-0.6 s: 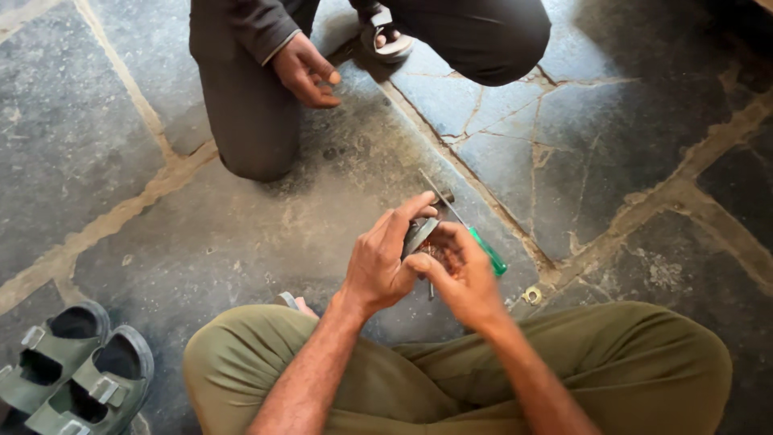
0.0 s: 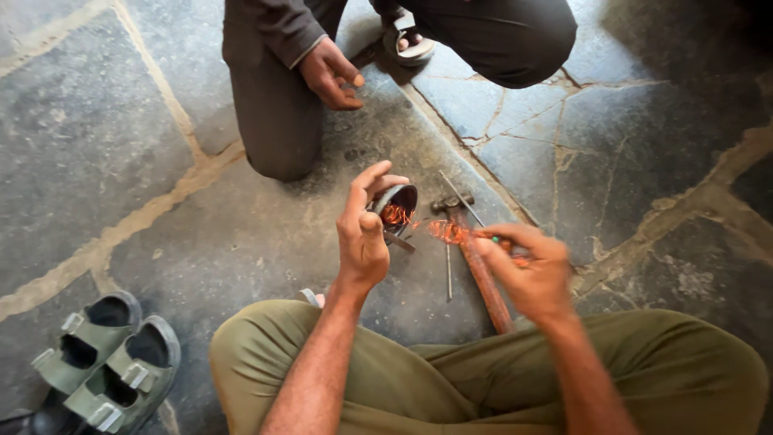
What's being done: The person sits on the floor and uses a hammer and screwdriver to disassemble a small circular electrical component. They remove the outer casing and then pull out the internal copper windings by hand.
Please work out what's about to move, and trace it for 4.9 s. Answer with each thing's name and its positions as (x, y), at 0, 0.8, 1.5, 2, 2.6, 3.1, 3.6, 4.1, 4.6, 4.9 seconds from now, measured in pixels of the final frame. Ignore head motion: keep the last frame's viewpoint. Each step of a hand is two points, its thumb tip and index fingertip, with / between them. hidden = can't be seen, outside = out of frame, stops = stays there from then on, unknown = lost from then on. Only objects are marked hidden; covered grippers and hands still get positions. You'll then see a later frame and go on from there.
round dark metal casing: (396, 208) (431, 234) (398, 213) (429, 235) (425, 231) (429, 233) (381, 211) (398, 219) (430, 237) (384, 210)
tight copper wire coil: (448, 232) (526, 257) (527, 228) (567, 201) stops
loose copper winding wire: (394, 215) (396, 218) (397, 220) (411, 229) (427, 238) (424, 238) (523, 227) (525, 206) (487, 219) (446, 220)
left hand: (369, 222)/(384, 165) (431, 258)/(430, 197) (373, 237)/(378, 175) (424, 265)/(425, 200) (405, 252)/(413, 191) (407, 251)/(415, 190) (348, 224)/(355, 165) (378, 242)/(379, 177) (418, 264)/(418, 193) (358, 218)/(361, 171)
right hand: (483, 244)/(485, 232) (435, 256)/(443, 238) (553, 234)/(560, 199) (428, 266)/(438, 248) (442, 259)/(445, 235) (439, 261)/(442, 258) (647, 225)/(649, 225) (649, 206)/(656, 194) (444, 254)/(448, 246) (543, 223)/(533, 223)

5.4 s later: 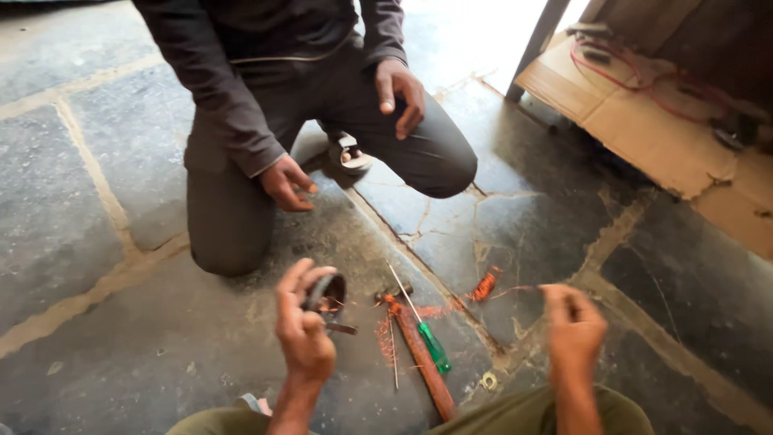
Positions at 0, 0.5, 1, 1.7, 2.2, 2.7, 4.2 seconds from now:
round dark metal casing: (326, 297) (405, 341) (397, 342) (375, 313) (353, 306) (308, 293) (369, 316)
loose copper winding wire: (417, 314) (427, 314) (441, 314) (392, 325) (376, 318) (350, 310) (389, 326)
left hand: (312, 320)/(308, 265) (416, 373)/(402, 305) (412, 370)/(401, 309) (358, 328)/(356, 274) (322, 316)/(323, 262) (265, 304)/(267, 253) (347, 332)/(354, 275)
right hand: (557, 285)/(554, 280) (411, 338)/(418, 316) (394, 349)/(393, 336) (445, 335)/(445, 336) (442, 335)/(434, 338) (461, 343)/(449, 353) (406, 341)/(406, 340)

